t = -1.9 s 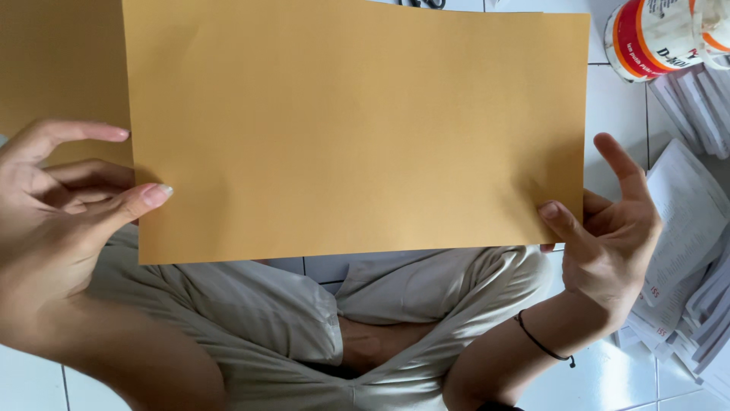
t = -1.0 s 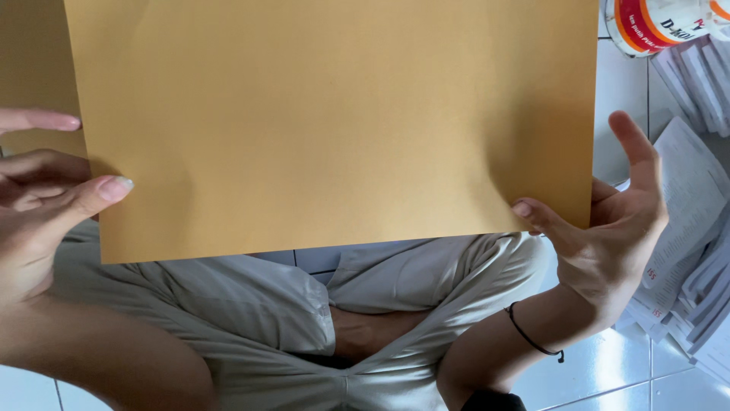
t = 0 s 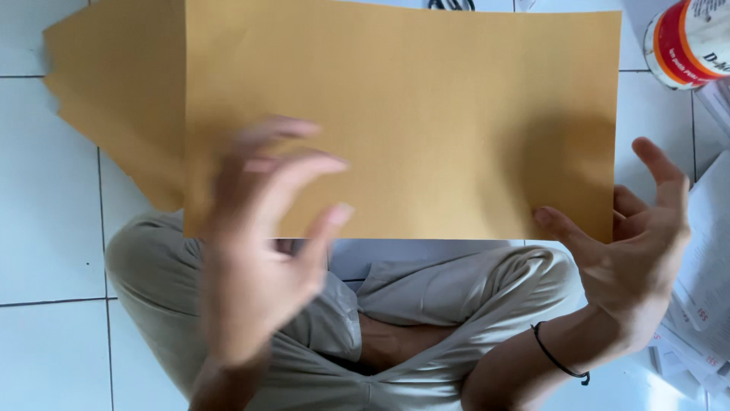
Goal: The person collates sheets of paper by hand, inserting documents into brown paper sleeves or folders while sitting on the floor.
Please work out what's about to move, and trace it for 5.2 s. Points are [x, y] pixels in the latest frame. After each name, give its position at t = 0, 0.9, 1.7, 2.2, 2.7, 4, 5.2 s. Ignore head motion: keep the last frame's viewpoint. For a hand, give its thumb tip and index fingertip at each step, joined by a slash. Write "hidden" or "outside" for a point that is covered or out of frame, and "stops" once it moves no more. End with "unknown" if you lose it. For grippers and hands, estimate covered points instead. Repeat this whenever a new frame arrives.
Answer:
orange-brown paper sheet: [399, 123] [408, 123] [582, 134] stops
form booklet with tan backing: [707, 251] [707, 251] [707, 251] [707, 251] outside [501, 339] [506, 287]
left hand: [339, 203]/[329, 172] [442, 201]/[423, 134] [351, 152]/[350, 106] [634, 372]/[645, 376] [571, 323]/[574, 324] [397, 323]/[385, 302] [307, 377]/[213, 372]
right hand: [545, 221]/[640, 155] [433, 141]/[454, 83] [562, 234]/[591, 212] [666, 271]/[637, 262] outside outside/[651, 408] [699, 378]/[696, 336]

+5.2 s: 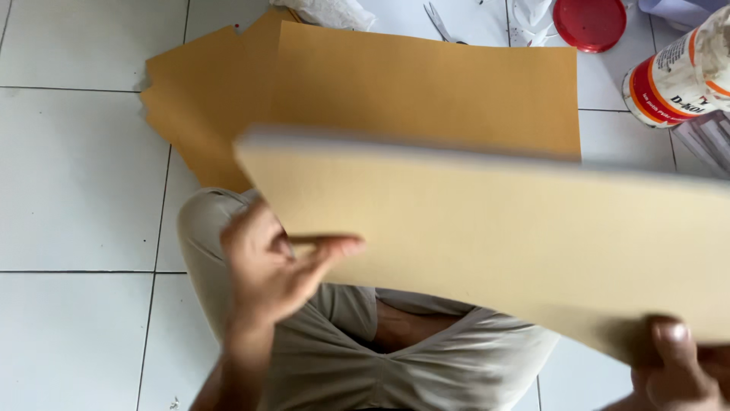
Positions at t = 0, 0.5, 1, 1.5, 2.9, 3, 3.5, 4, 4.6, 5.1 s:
form booklet with tan backing: [502, 240] [410, 107] [418, 116] [416, 113] [406, 118] stops
left hand: [359, 253]/[299, 241] [322, 85]/[305, 70] [333, 104]/[287, 99] [325, 121]/[278, 64] [284, 197]/[272, 162] [281, 192]/[270, 163] [280, 187]/[272, 162] stops
right hand: [667, 322]/[667, 298] [519, 124]/[513, 131] [519, 139]/[549, 115] [518, 147]/[546, 122] [500, 217]/[539, 165] [500, 218]/[538, 165] [499, 217]/[542, 164] [497, 216]/[540, 163] [498, 214]/[540, 163] [509, 212]/[535, 181]

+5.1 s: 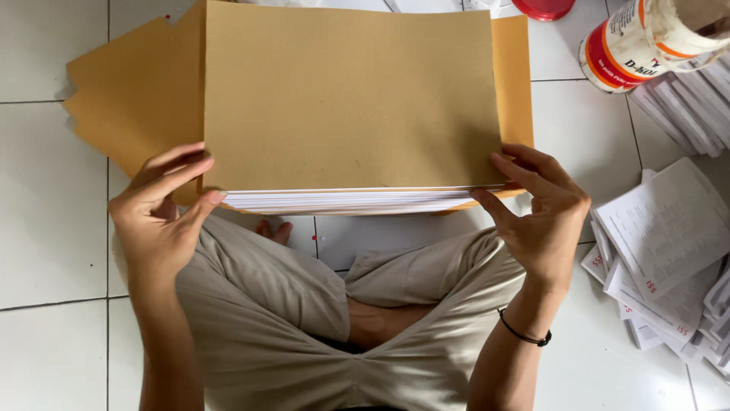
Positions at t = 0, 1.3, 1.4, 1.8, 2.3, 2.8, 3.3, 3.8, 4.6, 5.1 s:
left hand: [226, 191]/[208, 166] [177, 52]/[176, 45] [177, 93]/[185, 94] [205, 162]/[202, 145] [208, 166]/[203, 154] [209, 167]/[203, 161] [221, 191]/[209, 156] [236, 197]/[216, 162] [376, 210]/[362, 195] [496, 189]/[511, 177]
right hand: [476, 194]/[499, 160] [359, 223]/[364, 197] [355, 220]/[359, 197] [499, 191]/[517, 174] [518, 196]/[531, 178] [516, 197]/[531, 178] [459, 201]/[491, 184] [254, 194]/[254, 173] [478, 191]/[500, 175] [502, 218]/[534, 200]

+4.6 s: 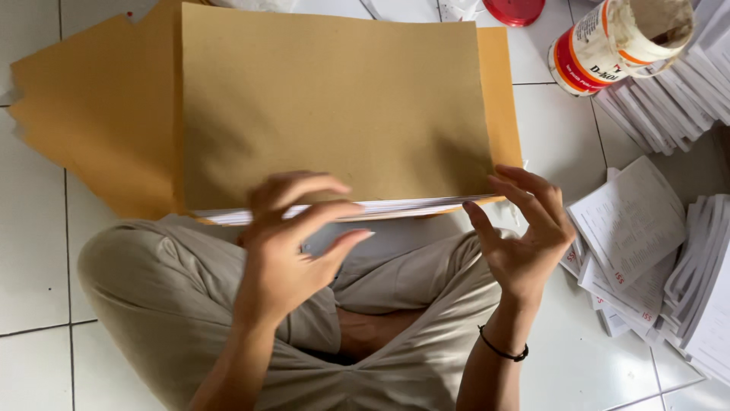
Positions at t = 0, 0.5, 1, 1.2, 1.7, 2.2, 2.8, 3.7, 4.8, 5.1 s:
orange-brown paper sheet: [103, 120] [103, 120] [103, 120] [103, 120] [103, 120] [90, 134] [22, 329] [358, 161] [368, 117] [370, 116]
left hand: [368, 229]/[354, 214] [484, 201]/[499, 189] [407, 250]/[401, 226] [92, 223]/[83, 217] [139, 212]/[114, 220] [96, 212]/[106, 220] [173, 320]/[150, 310] [152, 244]/[125, 221] [192, 168]/[190, 164] [190, 167]/[191, 167]
right hand: [468, 204]/[489, 188] [491, 229]/[521, 211] [397, 285]/[400, 278] [275, 321]/[271, 308] [104, 293]/[94, 273] [111, 283]/[105, 262] [145, 291]/[148, 279] [511, 208]/[515, 183] [497, 167]/[543, 138] [497, 167]/[540, 138]

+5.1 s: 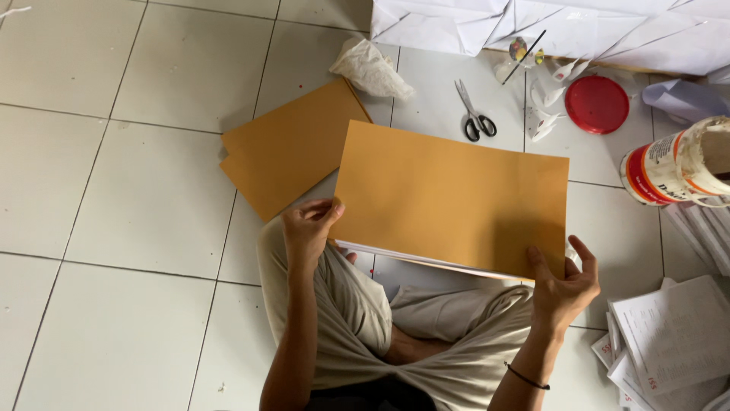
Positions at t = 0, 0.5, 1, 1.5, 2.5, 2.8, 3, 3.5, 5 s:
left hand: [344, 212]/[341, 210] [344, 212]/[340, 209] [346, 216]/[338, 209] [353, 218]/[336, 205] [479, 167]/[482, 153] [478, 166]/[484, 154] [481, 167]/[486, 154] [485, 172]/[484, 156] [488, 158]/[492, 133]
right hand: [534, 257]/[572, 245] [527, 260]/[569, 246] [526, 260]/[577, 248] [398, 193]/[416, 158] [483, 266]/[504, 237] [488, 276]/[503, 253] [489, 273]/[503, 257] [473, 267]/[486, 246] [465, 217]/[479, 185]

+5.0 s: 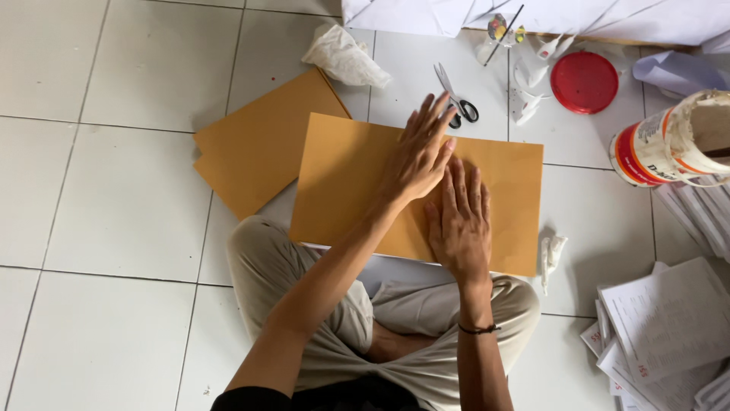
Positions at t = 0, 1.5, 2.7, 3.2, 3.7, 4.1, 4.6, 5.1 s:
form booklet with tan backing: [667, 317] [667, 317] [690, 325] [709, 362] outside outside [506, 353] [420, 183]
left hand: [452, 147]/[456, 119] [475, 225]/[484, 220] [541, 344]/[536, 351] [549, 371]/[552, 338] [563, 400]/[582, 387] outside [329, 338]/[316, 299] [315, 188]/[282, 191]
right hand: [430, 210]/[444, 176] [513, 266]/[529, 242] [658, 308]/[641, 298] outside unknown

